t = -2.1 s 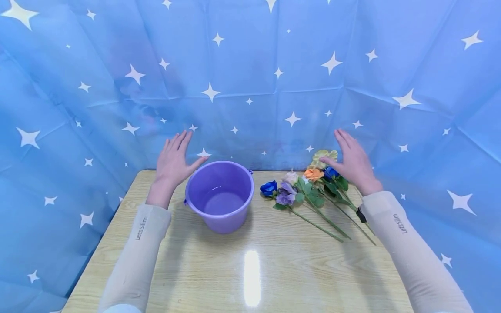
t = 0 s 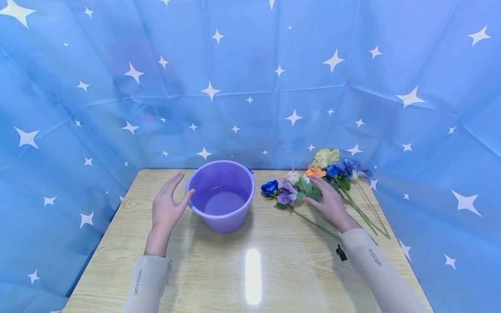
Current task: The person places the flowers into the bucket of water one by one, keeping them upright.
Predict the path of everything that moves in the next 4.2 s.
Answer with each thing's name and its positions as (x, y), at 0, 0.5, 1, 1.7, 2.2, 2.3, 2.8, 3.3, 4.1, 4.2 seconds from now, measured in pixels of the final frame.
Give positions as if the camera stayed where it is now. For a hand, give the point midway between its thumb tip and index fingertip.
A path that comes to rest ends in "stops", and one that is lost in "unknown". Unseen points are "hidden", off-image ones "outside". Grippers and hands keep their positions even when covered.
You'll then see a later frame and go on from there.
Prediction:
blue rose: (271, 188) (271, 188) (271, 188) (270, 190) (267, 193) (267, 194) (265, 191) (264, 183) (264, 158) (263, 157)
left hand: (194, 181) (195, 189) (196, 192) (196, 193) (196, 192) (197, 192) stops
right hand: (313, 189) (309, 199) (305, 212) (303, 215) (303, 217) (303, 218) (302, 218) (301, 212) (299, 193) (298, 192)

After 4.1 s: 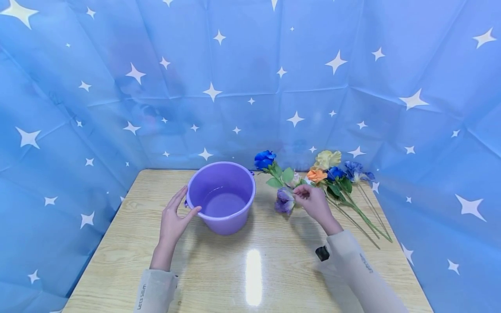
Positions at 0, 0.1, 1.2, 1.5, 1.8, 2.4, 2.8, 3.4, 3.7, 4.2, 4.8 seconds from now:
blue rose: (265, 160) (265, 158) (230, 132) (220, 127) (205, 122) (168, 114) (164, 116) (179, 141) (179, 146) (179, 153) (182, 157)
right hand: (300, 195) (299, 194) (270, 168) (261, 163) (249, 159) (217, 157) (209, 161) (215, 181) (215, 184) (213, 188) (214, 190)

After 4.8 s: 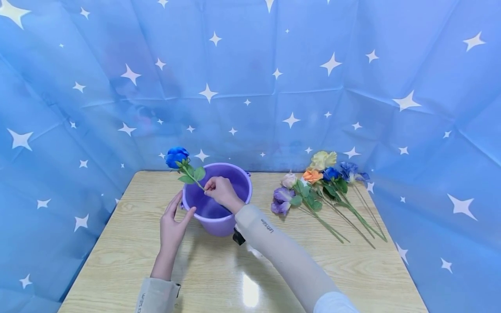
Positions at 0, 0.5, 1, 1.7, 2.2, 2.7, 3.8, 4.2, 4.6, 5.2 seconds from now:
right hand: (211, 192) (212, 194) (211, 194) (210, 188) (212, 182) (222, 172) (258, 165) (272, 165) (286, 168) (302, 175)

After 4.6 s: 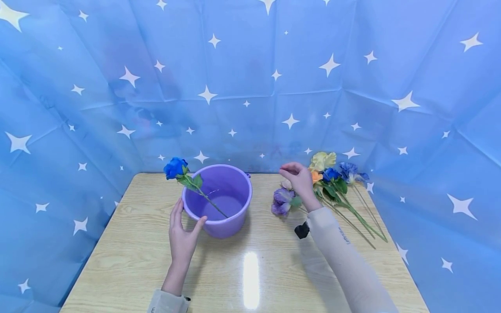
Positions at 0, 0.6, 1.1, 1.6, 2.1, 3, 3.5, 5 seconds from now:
purple iris flower: (283, 202) (283, 202) (283, 202) (283, 202) (283, 202) (283, 209) (283, 210) (272, 182)
right hand: (286, 169) (302, 176) (307, 184) (310, 194) (310, 206) (307, 213) (306, 214) (295, 188)

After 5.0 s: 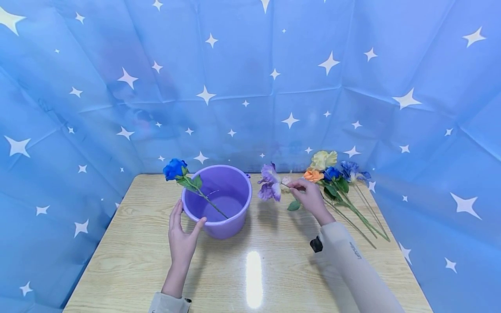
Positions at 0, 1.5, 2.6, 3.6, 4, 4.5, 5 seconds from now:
purple iris flower: (270, 183) (239, 157) (194, 155) (167, 163) (177, 160) (186, 162) (191, 164)
right hand: (295, 188) (265, 162) (225, 159) (201, 167) (208, 167) (213, 171) (215, 175)

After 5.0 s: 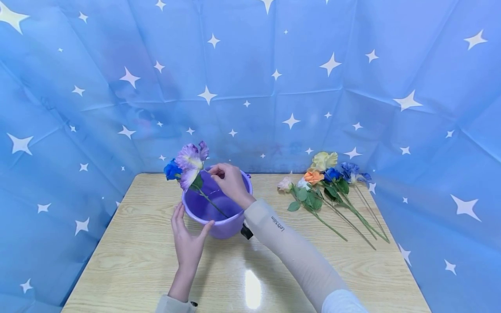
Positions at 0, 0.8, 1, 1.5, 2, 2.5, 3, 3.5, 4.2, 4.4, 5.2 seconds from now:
purple iris flower: (192, 163) (194, 167) (195, 167) (194, 168) (198, 171) stops
right hand: (216, 174) (218, 179) (218, 180) (217, 180) (215, 179) (218, 174) (226, 169) (243, 164) (270, 166) (278, 170) (314, 190)

